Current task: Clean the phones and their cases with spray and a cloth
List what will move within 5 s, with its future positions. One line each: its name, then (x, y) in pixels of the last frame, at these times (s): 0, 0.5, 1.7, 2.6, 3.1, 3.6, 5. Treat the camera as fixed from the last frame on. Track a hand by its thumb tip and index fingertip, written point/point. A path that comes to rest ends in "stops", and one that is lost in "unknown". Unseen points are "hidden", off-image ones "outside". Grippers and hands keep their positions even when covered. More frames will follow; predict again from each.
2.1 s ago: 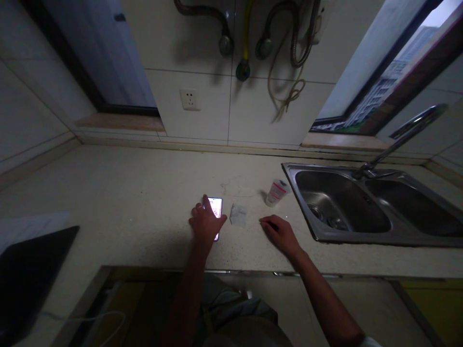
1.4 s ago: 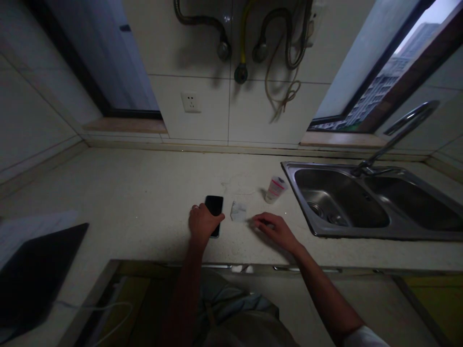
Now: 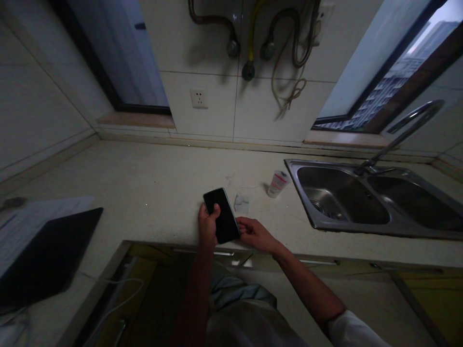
white smartphone: (221, 216) (227, 200) (226, 214) (234, 216) (235, 215) (232, 209) (210, 213)
teal phone case: (228, 211) (232, 198) (226, 212) (230, 206) (230, 207) (235, 196) (244, 205)
left hand: (222, 203)/(216, 203) (242, 219)/(217, 196) (239, 215)/(237, 214) (244, 217)/(233, 207) (247, 224)/(239, 212) (238, 225)/(241, 204) (212, 208)/(208, 210)
right hand: (238, 239)/(231, 231) (242, 226)/(233, 216) (243, 237)/(230, 228) (249, 232)/(238, 226) (250, 229)/(240, 216) (247, 219)/(241, 208) (253, 216)/(259, 205)

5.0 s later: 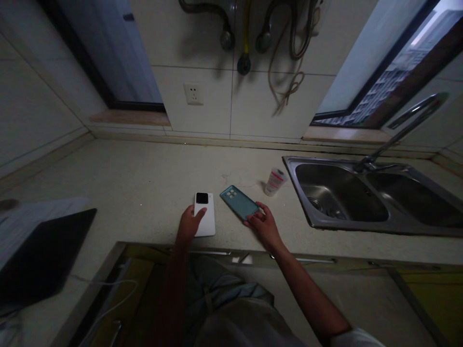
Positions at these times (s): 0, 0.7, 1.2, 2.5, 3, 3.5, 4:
teal phone case: (240, 204) (232, 204) (224, 207) stops
clear cleaner tube with pink label: (275, 181) (275, 181) (275, 181) (275, 183) (276, 200) (274, 203) (278, 208)
left hand: (207, 208)/(203, 210) (207, 210)/(198, 206) (208, 216)/(192, 207) (209, 214)/(195, 208) (204, 215)/(197, 209) (263, 216)/(257, 198) (261, 220)/(262, 204)
right hand: (249, 216)/(256, 204) (240, 220)/(243, 211) (240, 220)/(239, 216) (272, 187)/(277, 181) (284, 201)/(281, 197) (281, 206)/(279, 197) (283, 213)/(283, 201)

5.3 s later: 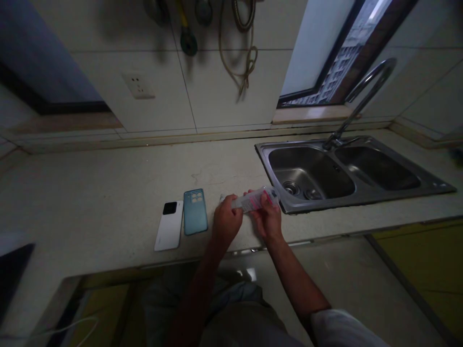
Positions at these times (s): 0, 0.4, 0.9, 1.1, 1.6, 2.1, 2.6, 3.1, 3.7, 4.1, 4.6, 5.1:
clear cleaner tube with pink label: (254, 200) (267, 197) (261, 194) (267, 195) (269, 200) (271, 193) (270, 187) (249, 196) (244, 198) (239, 197) (233, 196) (238, 189)
small grey cloth: (227, 204) (227, 204) (227, 204) (228, 203) (225, 202) (226, 206) (227, 205) (226, 208) (226, 211) (225, 210) (223, 211) (225, 214)
left hand: (235, 209)/(238, 198) (239, 208)/(238, 200) (232, 209)/(223, 198) (229, 206)/(222, 197) (230, 203)/(227, 198) (220, 204)/(224, 194) (211, 200)/(222, 191) unknown
right hand: (262, 195)/(258, 193) (285, 183)/(276, 182) (273, 189)/(272, 186) (276, 193)/(278, 185) (272, 202)/(274, 189) (273, 197)/(276, 184) (264, 197)/(271, 178) (242, 208)/(244, 188) (238, 207)/(242, 189) (231, 206)/(235, 192) (231, 209)/(231, 190) (232, 197)/(237, 185)

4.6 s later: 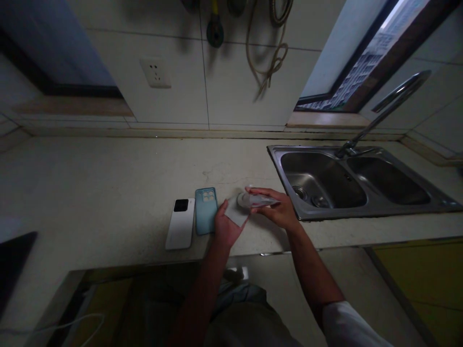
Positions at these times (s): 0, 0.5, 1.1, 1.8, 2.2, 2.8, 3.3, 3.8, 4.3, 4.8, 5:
clear cleaner tube with pink label: (258, 200) (262, 192) (271, 189) (268, 193) (284, 183) (279, 185) stops
small grey cloth: (236, 212) (239, 216) (240, 217) (241, 219) (232, 220) (219, 219) (228, 225) (248, 215) (243, 217) (247, 217) (251, 211)
left hand: (228, 199)/(236, 193) (236, 211)/(239, 195) (233, 216)/(240, 196) (234, 216)/(241, 198) (225, 212)/(230, 203) (217, 217)/(216, 201) (219, 215)/(226, 206) (192, 218)/(173, 210) (191, 218)/(179, 214) (183, 211)/(178, 211) (178, 206)/(181, 202)
right hand: (251, 212)/(251, 193) (252, 200)/(255, 188) (269, 191)/(272, 183) (260, 199)/(262, 189) (275, 189)/(281, 181) (280, 193)/(294, 181) (233, 217)/(234, 215) (257, 201)/(260, 212) (252, 203)/(258, 215) (257, 202)/(261, 214) (261, 197)/(255, 202)

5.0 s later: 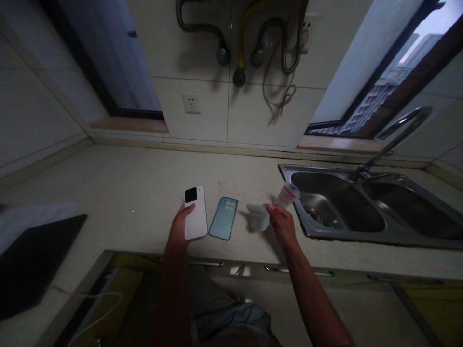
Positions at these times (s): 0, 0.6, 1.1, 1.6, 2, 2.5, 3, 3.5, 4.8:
white smartphone: (195, 213) (239, 220) (237, 220) (235, 216) (234, 217) (237, 223) (240, 228) (243, 234) (239, 221)
small grey cloth: (259, 218) (234, 198) (236, 203) (230, 213) (240, 230) (241, 207) (232, 232) (231, 208) (229, 213)
left hand: (197, 205)/(198, 203) (223, 200)/(239, 197) (218, 203)/(236, 198) (214, 204)/(237, 199) (221, 206)/(236, 199) (227, 209)/(237, 207) unknown
right hand: (269, 205)/(264, 210) (236, 204)/(231, 198) (228, 229)/(227, 206) (227, 249)/(224, 217) (241, 258)/(238, 227) (241, 215)/(242, 198) (235, 250)/(233, 223) (230, 229)/(228, 206) (223, 248)/(220, 219)

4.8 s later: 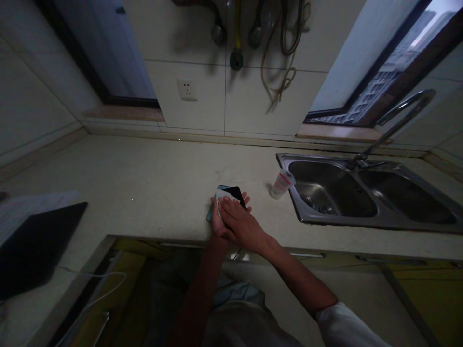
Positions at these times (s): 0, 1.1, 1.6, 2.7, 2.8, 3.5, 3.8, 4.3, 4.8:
white smartphone: (234, 207) (227, 210) (222, 210) (230, 223) (230, 223) (225, 212) (224, 215) (217, 215) (211, 215)
small grey cloth: (225, 200) (231, 225) (234, 212) (226, 198) (228, 196) (210, 229) (230, 208) (225, 219) (240, 217)
left hand: (214, 197)/(238, 192) (207, 199)/(229, 192) (207, 197)/(225, 189) (222, 205)/(234, 196) (222, 205)/(233, 195) (211, 197)/(227, 188) (212, 198)/(228, 190) (205, 199)/(219, 189) (196, 199)/(210, 187)
right hand: (219, 233)/(216, 206) (237, 252)/(224, 239) (240, 224)/(237, 207) (224, 223)/(220, 202) (224, 220)/(221, 199) (216, 261)/(208, 239) (231, 233)/(228, 211) (227, 241)/(223, 219) (249, 226)/(241, 215)

